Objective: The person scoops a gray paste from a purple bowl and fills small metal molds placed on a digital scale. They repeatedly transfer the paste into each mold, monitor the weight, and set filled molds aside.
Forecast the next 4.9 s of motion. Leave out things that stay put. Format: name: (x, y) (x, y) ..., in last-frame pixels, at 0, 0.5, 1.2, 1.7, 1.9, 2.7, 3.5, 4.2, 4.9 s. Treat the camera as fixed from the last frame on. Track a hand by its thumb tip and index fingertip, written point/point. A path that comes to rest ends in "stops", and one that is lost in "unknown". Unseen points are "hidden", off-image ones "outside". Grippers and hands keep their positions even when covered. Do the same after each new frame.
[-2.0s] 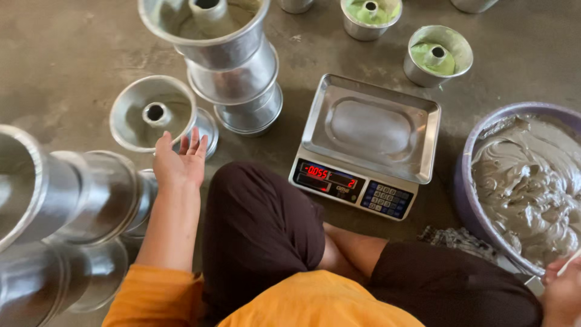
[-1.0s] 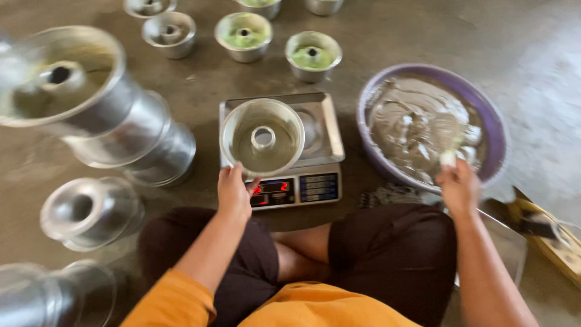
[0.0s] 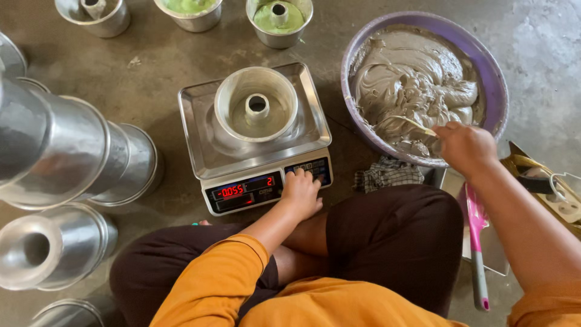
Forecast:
pale plastic scooping spoon: (416, 125) (406, 130) (406, 85) (265, 104) (258, 116) (267, 108) (429, 146) (397, 134) (263, 106)
left hand: (320, 202)/(316, 182) (321, 202)/(322, 180) (220, 130)/(207, 116) (223, 119)/(224, 114) (225, 122)/(226, 115) (242, 130)/(251, 130) (214, 126)/(216, 127) (231, 133)/(232, 137) (232, 128)/(236, 129)
right hand: (443, 141)/(435, 130) (426, 141)/(422, 135) (418, 100)/(411, 101) (298, 109)/(296, 101) (289, 121)/(285, 115) (298, 120)/(295, 116) (456, 166)/(451, 157) (415, 143)/(414, 141) (296, 114)/(294, 108)

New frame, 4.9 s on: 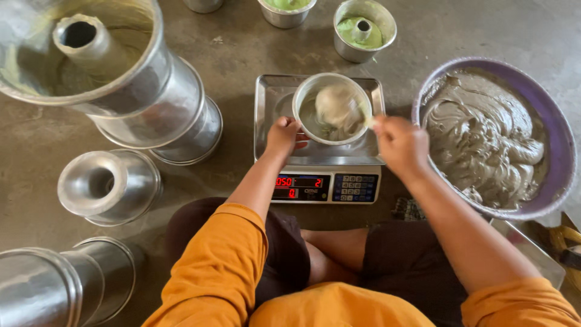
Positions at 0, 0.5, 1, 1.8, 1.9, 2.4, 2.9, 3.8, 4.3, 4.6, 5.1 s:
pale plastic scooping spoon: (345, 109) (334, 121) (367, 101) (487, 179) (480, 186) (457, 176) (408, 99) (453, 79) (495, 199) (491, 167) (451, 175)
left hand: (298, 122)/(300, 124) (299, 121)/(301, 125) (311, 136)/(321, 142) (300, 128)/(302, 131) (305, 133)/(305, 135) (281, 112)/(282, 111) (294, 121)/(295, 121) (306, 127)/(310, 130) (278, 108)/(281, 110) (284, 114)/(287, 117) (286, 113)/(289, 114)
right hand: (376, 125)/(375, 118) (364, 138)/(357, 130) (388, 131)/(379, 130) (531, 205)/(513, 189) (527, 206)/(504, 189) (479, 191)/(478, 187) (427, 131)/(423, 124) (455, 122)/(450, 105) (505, 227)/(506, 216) (514, 193)/(506, 178) (472, 188)/(469, 180)

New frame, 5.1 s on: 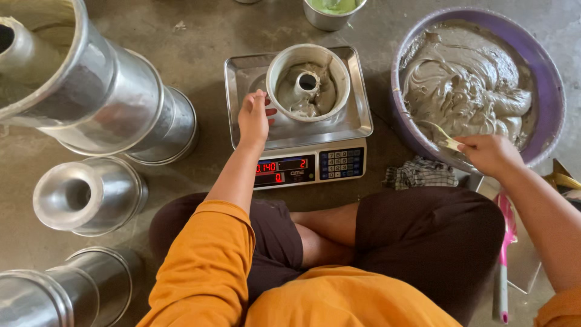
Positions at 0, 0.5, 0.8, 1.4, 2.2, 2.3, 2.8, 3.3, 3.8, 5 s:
pale plastic scooping spoon: (438, 136) (427, 70) (387, 41) (495, 8) (484, 108) (471, 81) (303, 97) (339, 81) (324, 96) (533, 147)
left hand: (259, 94)/(263, 94) (283, 103)/(285, 104) (264, 101)/(268, 103) (238, 92)/(243, 88) (259, 92)/(269, 96) (266, 93)/(273, 99) (271, 97)/(285, 106) (272, 97)/(286, 106) (273, 96)/(293, 111) (254, 76)/(283, 91)
right hand: (461, 147)/(458, 139) (444, 109)/(438, 98) (388, 97)/(392, 82) (482, 76)/(480, 64) (499, 137)/(499, 129) (475, 109)/(470, 100) (332, 103)/(321, 95) (373, 95)/(367, 85) (355, 91)/(345, 89) (536, 139)/(533, 129)

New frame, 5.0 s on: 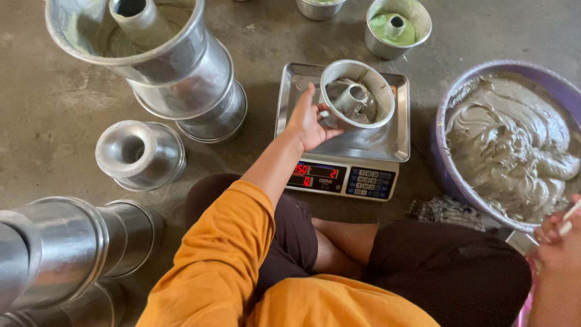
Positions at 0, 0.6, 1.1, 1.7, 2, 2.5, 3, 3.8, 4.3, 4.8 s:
small metal tube mold: (357, 95) (269, 32) (264, 12) stops
small metal tube mold: (139, 154) (139, 154) (139, 154) (138, 158) (141, 189) (354, 109) (360, 107) (360, 107) (360, 107) (355, 107)
pale plastic scooping spoon: (571, 214) (503, 130) (494, 132) (511, 141) (526, 138) (540, 146) (533, 136) (530, 140) (462, 141) (457, 155)
left hand: (310, 85)/(331, 105) (253, 5)/(264, 38) (339, 58)/(334, 51) (168, 166)/(133, 134) (165, 207)/(109, 166) (321, 105)/(315, 93) (328, 129)/(321, 103) (365, 205)/(379, 191) (391, 180)/(405, 148) (320, 115)/(313, 99)
right hand: (576, 207)/(574, 196) (493, 162)/(485, 152) (490, 150)/(482, 144) (504, 171)/(498, 165) (508, 172)/(503, 161) (521, 181)/(515, 169) (517, 172)/(512, 161) (517, 173)/(506, 164) (498, 162)/(480, 145) (464, 165)/(462, 169)

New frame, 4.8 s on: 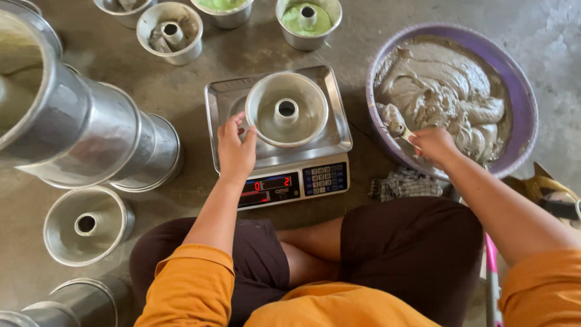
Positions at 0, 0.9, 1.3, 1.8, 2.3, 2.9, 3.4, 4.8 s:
pale plastic scooping spoon: (399, 126) (286, 120) (285, 126) (318, 81) (407, 129) (406, 126) (417, 54) (420, 72)
left hand: (253, 129)/(242, 114) (246, 118)/(244, 112) (254, 120)/(257, 121) (270, 132)/(275, 134) (246, 120)/(250, 123) (259, 128)/(261, 131) (259, 126)/(262, 131) (246, 119)/(252, 128)
right hand: (408, 135)/(408, 138) (316, 127)/(313, 121) (317, 135)/(311, 130) (340, 114)/(333, 113) (444, 141)/(430, 134) (420, 138)/(416, 136) (432, 87)/(424, 85) (434, 105)/(431, 98)

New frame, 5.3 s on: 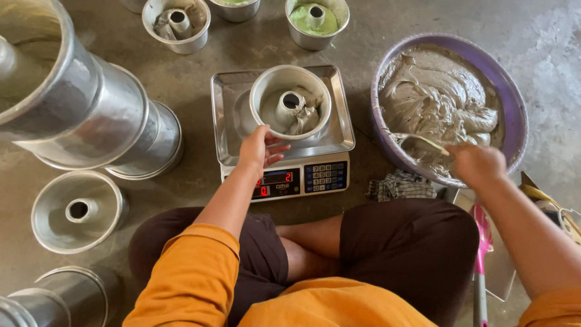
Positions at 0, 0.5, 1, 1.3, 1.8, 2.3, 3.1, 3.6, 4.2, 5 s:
pale plastic scooping spoon: (422, 145) (404, 117) (383, 62) (304, 120) (341, 81) (457, 162) (419, 155) (415, 142) (356, 75) (458, 57)
left hand: (265, 126)/(269, 135) (254, 113)/(258, 117) (250, 110)/(253, 119) (250, 109)/(256, 114) (240, 106)/(251, 111) (239, 104)/(250, 109) (244, 110)/(255, 117) (246, 109)/(258, 116) (274, 130)/(274, 133) (218, 109)/(216, 103)
right hand: (453, 163)/(446, 149) (420, 138)/(413, 135) (406, 103)/(402, 93) (337, 132)/(330, 126) (365, 117)/(351, 111) (478, 183)/(480, 174) (436, 161)/(428, 152) (432, 153)/(431, 147) (372, 122)/(370, 110) (444, 109)/(442, 106)

